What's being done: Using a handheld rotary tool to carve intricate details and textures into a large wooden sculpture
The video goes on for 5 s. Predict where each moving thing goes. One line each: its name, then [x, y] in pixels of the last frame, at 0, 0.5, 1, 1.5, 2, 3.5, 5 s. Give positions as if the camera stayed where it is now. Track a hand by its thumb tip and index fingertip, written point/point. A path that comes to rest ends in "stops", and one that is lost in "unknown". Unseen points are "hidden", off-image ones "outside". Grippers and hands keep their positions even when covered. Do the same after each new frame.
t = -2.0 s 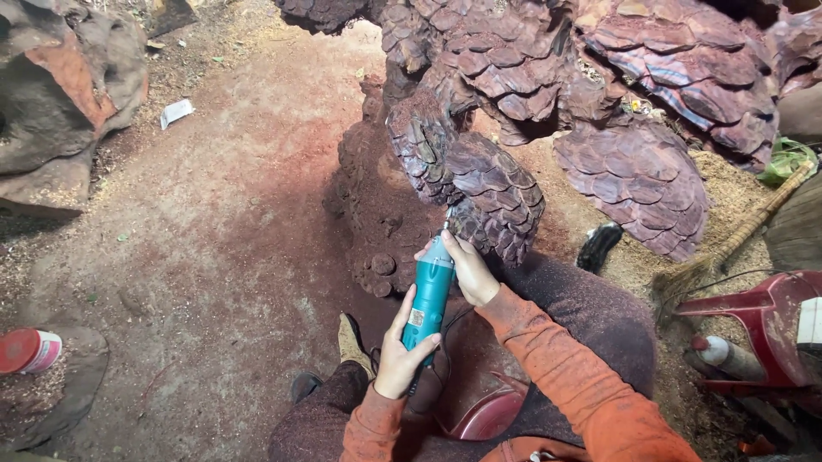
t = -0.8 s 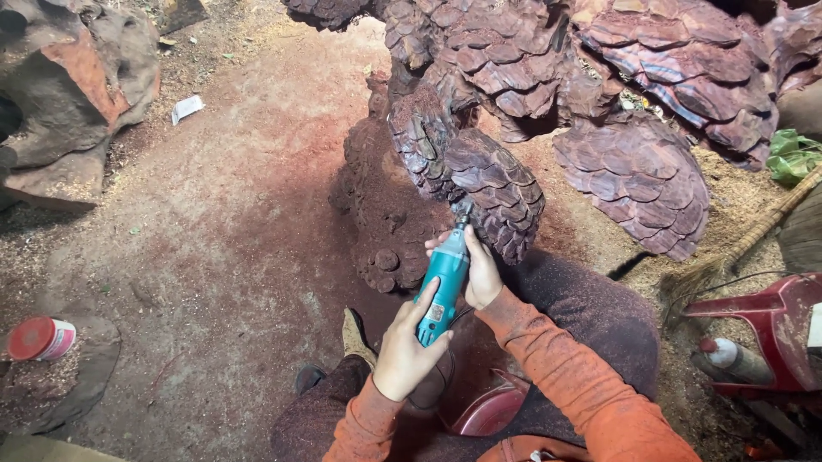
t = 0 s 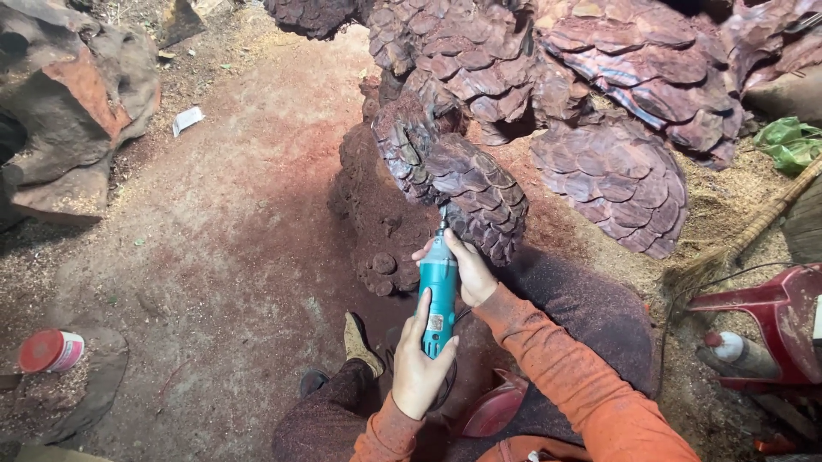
teal handheld rotary tool: [437, 293] [437, 293] [439, 320] [446, 360] [479, 343] [486, 349] [474, 338]
left hand: [454, 338]/[426, 289] [450, 339]/[425, 289] [471, 387]/[425, 312] [479, 415]/[423, 357] [489, 394]/[451, 332] [497, 402]/[457, 338] [483, 384]/[445, 331]
right hand: [449, 230]/[427, 249] [452, 232]/[428, 250] [438, 249]/[419, 270] [441, 296]/[429, 320] [495, 283]/[475, 270] [498, 279]/[473, 264] [491, 279]/[474, 277]

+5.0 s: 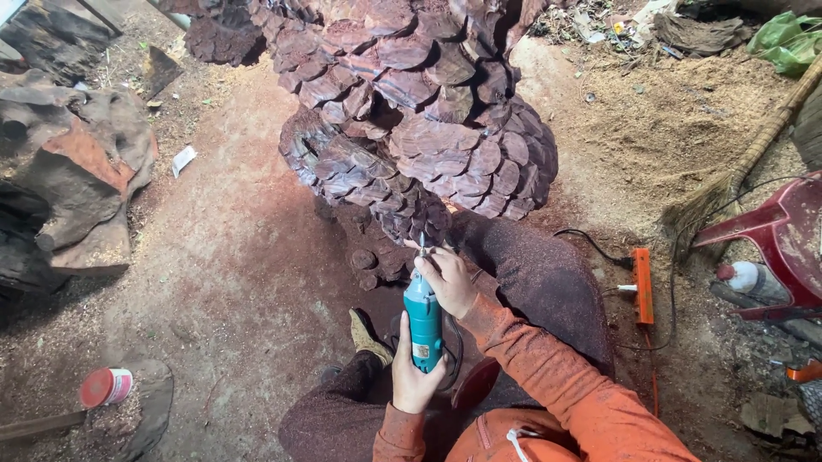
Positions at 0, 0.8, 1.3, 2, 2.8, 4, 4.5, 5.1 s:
teal handheld rotary tool: [423, 316] [419, 315] [421, 312] [416, 300] [420, 297] [408, 299] [400, 296] [424, 330]
left hand: [444, 356]/[403, 313] [449, 348]/[401, 314] [450, 347]/[400, 308] [444, 336]/[396, 295] [456, 337]/[398, 296] [449, 340]/[384, 300] [440, 341]/[372, 293] [463, 427]/[412, 330]
right hand: [418, 259]/[410, 259] [406, 263]/[401, 269] [406, 255]/[395, 251] [402, 244]/[404, 257] [399, 234]/[392, 253] [381, 234]/[379, 255] [374, 223]/[370, 247] [403, 246]/[387, 269]

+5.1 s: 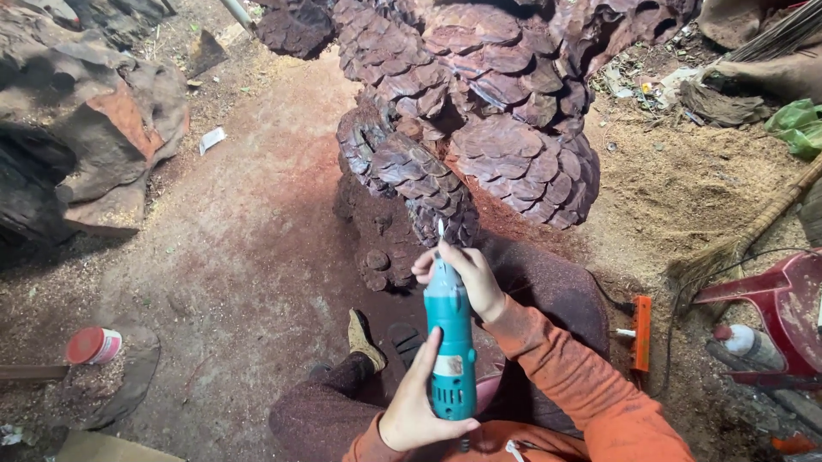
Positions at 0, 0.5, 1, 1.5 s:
teal handheld rotary tool: [448, 329] [428, 308] [420, 315] [403, 369]
left hand: [475, 427]/[436, 327] [454, 382]/[416, 290] [442, 387]/[406, 295] [429, 458]/[398, 371]
right hand: [440, 245]/[419, 266] [438, 213]/[405, 231] [430, 217]/[399, 237] [375, 280]/[357, 301]

